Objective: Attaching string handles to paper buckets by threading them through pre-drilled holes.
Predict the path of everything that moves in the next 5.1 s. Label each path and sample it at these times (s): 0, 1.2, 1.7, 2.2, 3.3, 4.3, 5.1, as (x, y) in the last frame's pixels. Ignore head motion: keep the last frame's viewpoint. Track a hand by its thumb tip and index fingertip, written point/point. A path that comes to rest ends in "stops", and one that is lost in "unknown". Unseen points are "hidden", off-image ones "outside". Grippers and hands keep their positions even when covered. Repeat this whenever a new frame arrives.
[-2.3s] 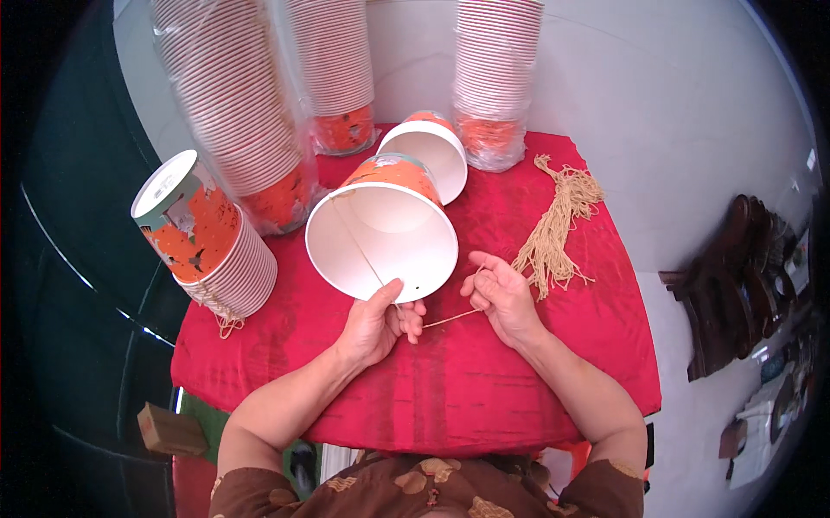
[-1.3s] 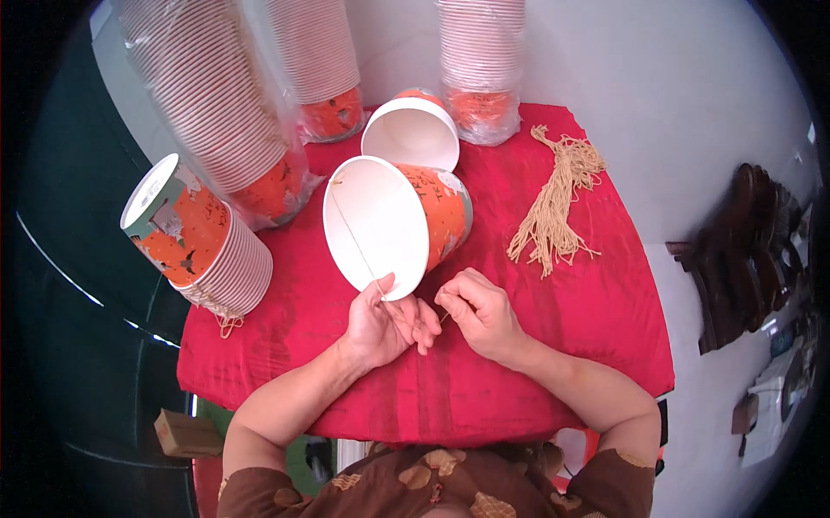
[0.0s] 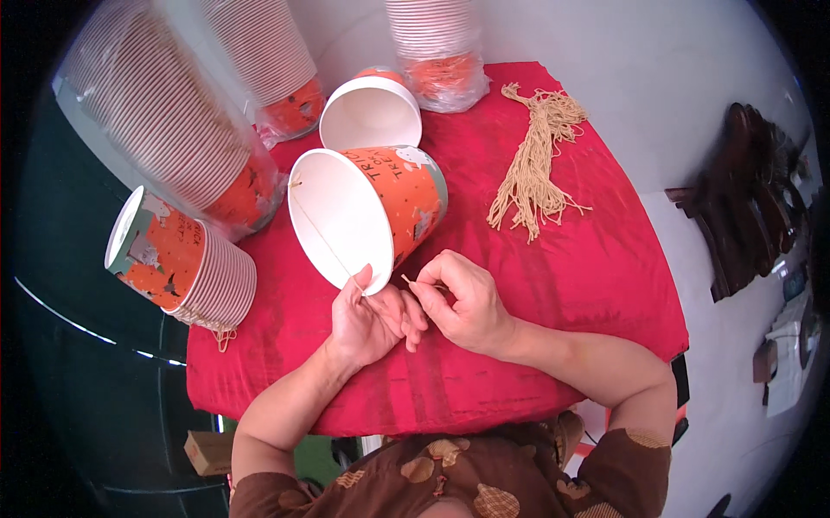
orange printed paper bucket: (366, 215) (371, 218) (355, 214) (394, 196) (355, 254) (359, 250) (362, 244)
tan string handle: (367, 297) (380, 298) (384, 294) (418, 299) (413, 319) (412, 323) (411, 289)
left hand: (357, 262)/(391, 321) (369, 266)/(409, 324) (376, 264)/(416, 285) (428, 310)/(443, 326) (415, 287)/(407, 283) (406, 289)/(402, 281) (405, 289)/(402, 289)
right hand: (420, 284)/(428, 284) (419, 279)/(424, 281) (426, 265)/(423, 282) (435, 250)/(429, 255) (420, 278)/(421, 284) (422, 274)/(426, 286) (430, 267)/(448, 272)

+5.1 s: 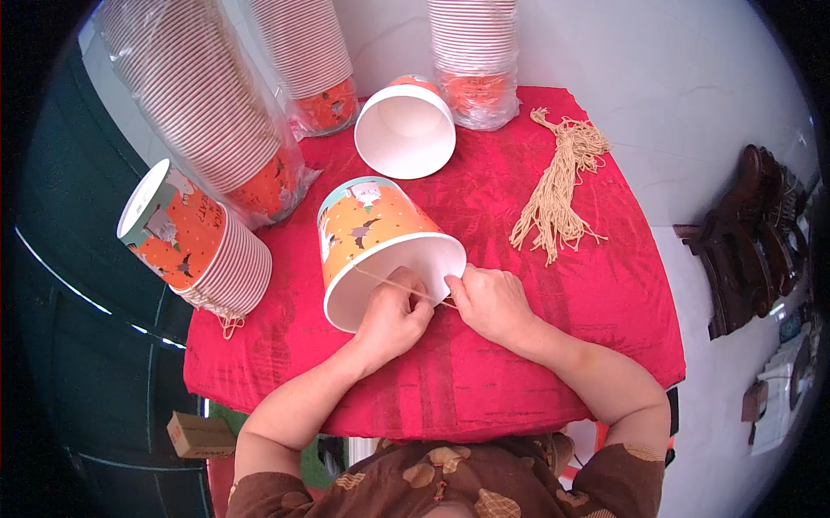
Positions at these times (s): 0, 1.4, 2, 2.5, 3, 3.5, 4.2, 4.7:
tan string handle: (428, 298) (417, 329) (418, 345) (419, 344) (415, 337) (415, 323) (423, 332) (420, 325)
left hand: (423, 298)/(419, 297) (436, 312)/(434, 306) (431, 308)/(430, 303) (433, 311)/(433, 306) (434, 310)/(425, 306) (429, 305)/(418, 307) (428, 310)/(429, 304) (422, 296)/(421, 286)
right hand: (450, 279)/(465, 285) (422, 353)/(431, 354) (456, 290)/(451, 280) (449, 300)/(449, 295) (447, 299)/(450, 295) (445, 311)/(445, 307) (447, 288)/(442, 281) (444, 286)/(441, 278)

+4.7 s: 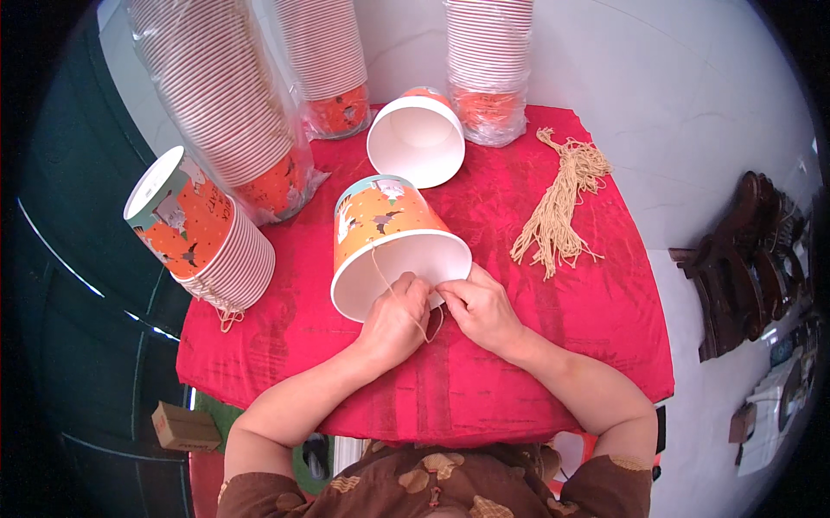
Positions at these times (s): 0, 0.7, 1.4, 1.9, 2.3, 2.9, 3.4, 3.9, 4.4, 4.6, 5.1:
orange printed paper bucket: (396, 245) (388, 248) (390, 247) (386, 249) (380, 250) (379, 249) (393, 244) (398, 244) (395, 245) stops
tan string handle: (420, 330) (420, 336) (413, 326) (416, 319) (411, 315) (404, 303) (412, 313) (417, 309) (416, 312) (416, 311) (427, 314)
left hand: (423, 303)/(423, 293) (427, 301)/(420, 292) (423, 300)/(418, 295) (419, 296)/(415, 294) (417, 293)/(413, 293) (410, 285)/(405, 290) (430, 292)/(423, 305) (428, 294)/(422, 304) (428, 296)/(421, 306) (428, 298)/(422, 305) (425, 303)/(422, 307)
right hand: (446, 294)/(443, 286) (443, 301)/(434, 288) (447, 306)/(445, 301) (447, 312)/(447, 307) (445, 319)/(445, 312) (450, 329)/(455, 328) (450, 316)/(455, 316) (448, 314)/(450, 314) (448, 314)/(445, 308) (442, 313)/(439, 307) (449, 315)/(456, 311)

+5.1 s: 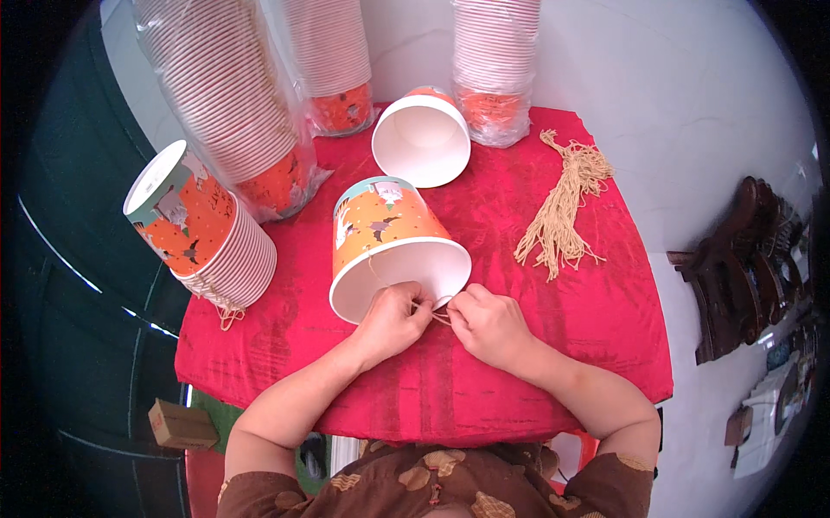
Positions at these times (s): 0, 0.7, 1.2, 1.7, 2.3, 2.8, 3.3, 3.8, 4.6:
left hand: (428, 303)/(425, 308) (430, 314)/(429, 307) (426, 296)/(424, 298) (437, 292)/(436, 295) (435, 288)/(435, 294) (429, 283)/(436, 286) (427, 295)/(427, 293) (429, 302)/(423, 302) (427, 301)/(420, 299)
right hand: (452, 316)/(459, 312) (446, 310)/(451, 309) (459, 315)/(461, 305) (448, 303)/(452, 289) (449, 299)/(450, 291) (442, 292)/(447, 293) (443, 293)/(449, 294) (444, 296)/(448, 293) (440, 302)/(446, 301)

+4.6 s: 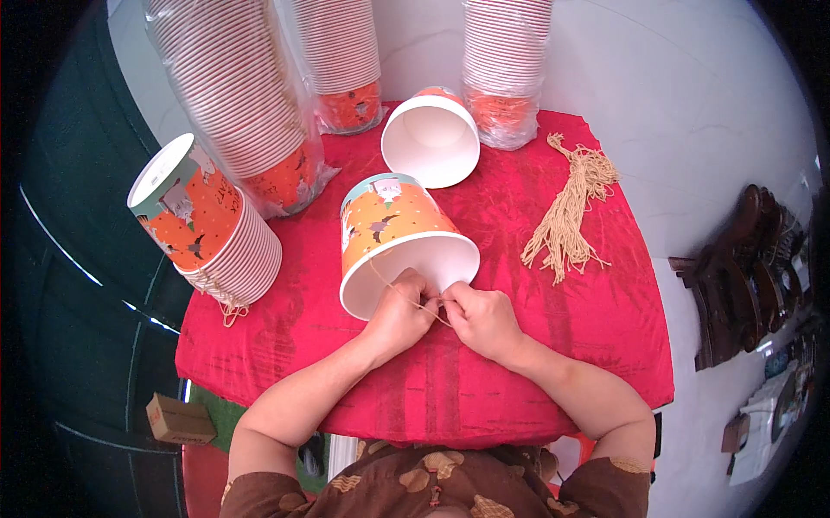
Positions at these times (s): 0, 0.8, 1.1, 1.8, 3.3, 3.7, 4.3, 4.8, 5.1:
orange printed paper bucket: (405, 242) (403, 241) (398, 242) (394, 243) (462, 201) (457, 216) (419, 214) (437, 229) (423, 222)
tan string handle: (429, 311) (432, 312) (430, 312) (423, 313) (459, 304) (466, 314) (446, 327) stops
left hand: (433, 301)/(427, 299) (436, 304)/(431, 303) (428, 300)/(424, 302) (420, 297)/(415, 299) (442, 322)/(458, 307) (391, 259)/(409, 234) (393, 254)/(396, 232) (430, 280)/(389, 232) (435, 283)/(364, 227)
right hand: (447, 302)/(453, 302) (449, 298)/(450, 299) (454, 305)/(458, 301) (459, 311)/(456, 304) (507, 241)/(497, 259) (512, 241)/(501, 256) (488, 268)/(484, 263) (474, 291)/(463, 282) (473, 285)/(468, 290)

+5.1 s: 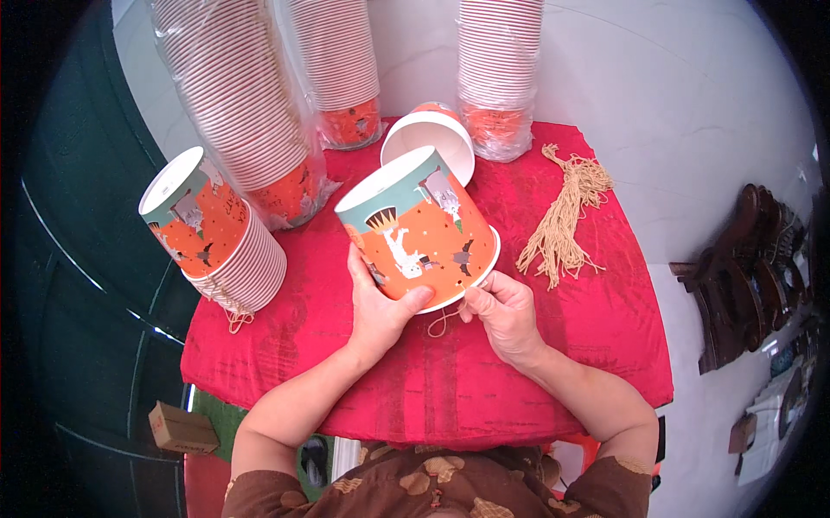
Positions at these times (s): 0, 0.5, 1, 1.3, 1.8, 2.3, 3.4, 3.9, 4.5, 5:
orange printed paper bucket: (420, 232) (410, 227) (391, 216) (409, 224) (438, 244) (464, 268) (401, 222) (422, 236) (414, 234) (340, 250)
tan string handle: (438, 328) (450, 325) (433, 282) (453, 318) (440, 334) (477, 367) (429, 315) (436, 328) (434, 330) (388, 361)
left hand: (432, 288)/(365, 237) (428, 296)/(355, 232) (357, 248)/(372, 229) (363, 258)/(389, 237) (395, 287)/(403, 247) (441, 327)/(408, 256) (376, 253)/(359, 227) (418, 278)/(371, 234) (418, 275)/(364, 233) (349, 349)/(283, 263)
right hand: (469, 291)/(464, 295) (459, 297)/(461, 306) (486, 269)/(478, 272) (484, 269)/(484, 262) (488, 266)/(491, 262) (486, 288)/(490, 266) (476, 276)/(478, 261) (450, 306)/(443, 310) (447, 305)/(443, 315) (478, 282)/(467, 290)

